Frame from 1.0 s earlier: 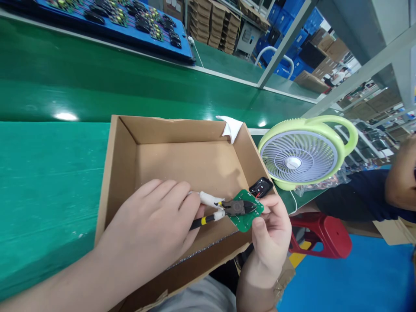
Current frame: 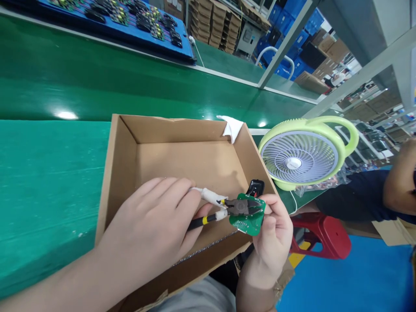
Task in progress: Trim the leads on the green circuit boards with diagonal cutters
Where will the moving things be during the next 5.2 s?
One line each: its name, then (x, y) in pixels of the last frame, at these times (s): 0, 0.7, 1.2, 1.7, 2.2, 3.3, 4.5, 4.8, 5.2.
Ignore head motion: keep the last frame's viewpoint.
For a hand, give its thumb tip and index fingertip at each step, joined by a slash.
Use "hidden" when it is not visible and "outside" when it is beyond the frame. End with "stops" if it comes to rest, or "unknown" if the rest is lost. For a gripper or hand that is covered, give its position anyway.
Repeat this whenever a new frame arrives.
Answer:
diagonal cutters with taped black and yellow handles: (223, 208) (222, 214) (220, 205) (219, 201) (219, 200) (216, 197) (217, 206) stops
green circuit board with wired black plug: (248, 214) (244, 216) (238, 219) (248, 215) (244, 215) (240, 218) (250, 199) stops
left hand: (195, 206)/(193, 214) (194, 208)/(188, 221) (190, 202)/(186, 214) (188, 201)/(190, 210) (187, 202)/(191, 207) (189, 198)/(186, 209) (185, 204)/(183, 214) (183, 200)/(180, 219) (187, 202)/(191, 208)
right hand: (268, 217)/(257, 204) (260, 220)/(253, 207) (253, 213)/(250, 207) (267, 206)/(256, 205) (261, 208)/(255, 207) (257, 213)/(252, 213) (260, 209)/(259, 205) (258, 208)/(259, 204) (260, 206)/(261, 202)

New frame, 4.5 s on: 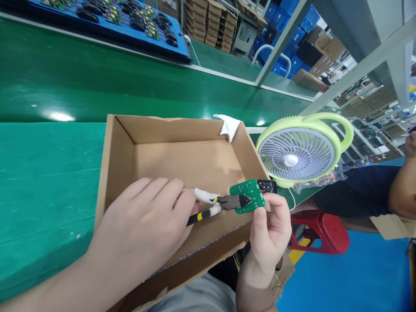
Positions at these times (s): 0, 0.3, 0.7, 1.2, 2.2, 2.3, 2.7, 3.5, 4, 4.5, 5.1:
diagonal cutters with taped black and yellow handles: (215, 204) (214, 202) (216, 201) (216, 202) (209, 200) (210, 202) (208, 204) (209, 197) (207, 201) (210, 199) (210, 201)
left hand: (182, 203)/(182, 213) (181, 199)/(178, 217) (185, 201)/(189, 207) (183, 203)/(183, 212) (181, 208)/(184, 208) (180, 209)/(184, 209) (179, 207)/(176, 216) (181, 199)/(182, 206) (173, 204)/(176, 213) (181, 199)/(180, 208) (182, 200)/(180, 209)
right hand: (257, 206)/(257, 202) (256, 205)/(257, 201) (258, 203)/(259, 199) (257, 204)/(257, 202) (256, 204)/(257, 201) (256, 204)/(258, 201) (253, 208)/(259, 201) (254, 205)/(256, 202) (249, 207)/(252, 204) (252, 207)/(254, 203) (251, 210)/(257, 203)

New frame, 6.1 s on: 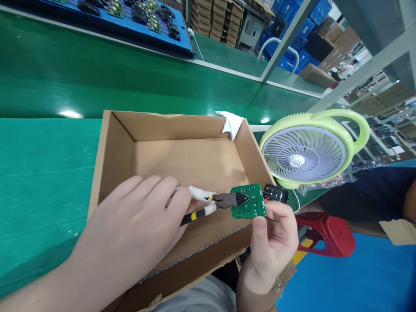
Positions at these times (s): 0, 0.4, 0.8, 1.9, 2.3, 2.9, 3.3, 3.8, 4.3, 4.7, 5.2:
diagonal cutters with taped black and yellow handles: (211, 203) (211, 200) (211, 201) (207, 196) (203, 187) (193, 198) (195, 201) (196, 205) (197, 208) (200, 208) (200, 206)
green circuit board with wired black plug: (248, 201) (249, 199) (249, 198) (248, 201) (247, 208) (246, 222) (244, 224) (245, 225) (245, 226) (245, 224) (244, 222)
left hand: (180, 204)/(177, 211) (185, 201)/(180, 208) (184, 203)/(181, 208) (173, 195)/(172, 209) (169, 192)/(167, 203) (169, 186)/(161, 194) (173, 189)/(171, 198) (183, 194)/(176, 193) (185, 196)/(176, 195) (188, 196)/(176, 194) (180, 190)/(169, 199)
right hand: (253, 215)/(260, 208) (255, 213)/(259, 207) (254, 214)/(261, 206) (256, 211)/(258, 207) (263, 211)/(260, 207) (266, 214)/(256, 212) (262, 215)/(252, 215) (263, 215)/(255, 215) (261, 216)/(255, 216) (262, 214)/(254, 214) (261, 212)/(254, 213)

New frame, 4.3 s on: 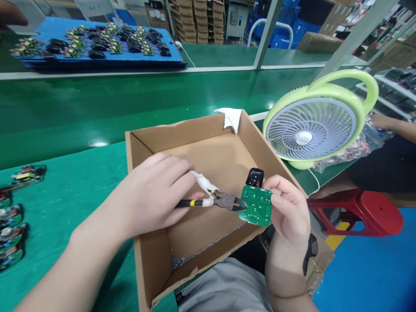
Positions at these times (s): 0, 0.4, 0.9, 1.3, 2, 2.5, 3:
left hand: (198, 187)/(191, 189) (200, 186)/(191, 188) (193, 183)/(186, 193) (195, 184)/(188, 194) (195, 182)/(187, 192) (196, 182)/(187, 190) (193, 178)/(185, 189)

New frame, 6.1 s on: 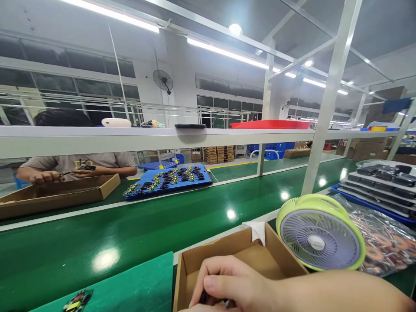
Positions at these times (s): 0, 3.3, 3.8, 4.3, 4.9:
right hand: (200, 286)/(199, 303) (226, 297)/outside (204, 287)/outside (200, 270)/(195, 301) outside

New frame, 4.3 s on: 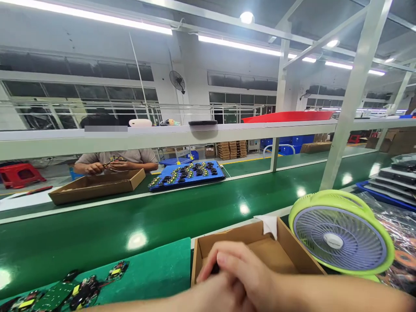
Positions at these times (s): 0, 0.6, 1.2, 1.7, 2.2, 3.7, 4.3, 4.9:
diagonal cutters with taped black and yellow handles: hidden (217, 270) (199, 269) (235, 288) (225, 272) (225, 282) (246, 304) (249, 311)
right hand: (213, 250)/(209, 277) outside outside (355, 293)/outside (320, 303)/(312, 291) outside/(298, 290) outside outside

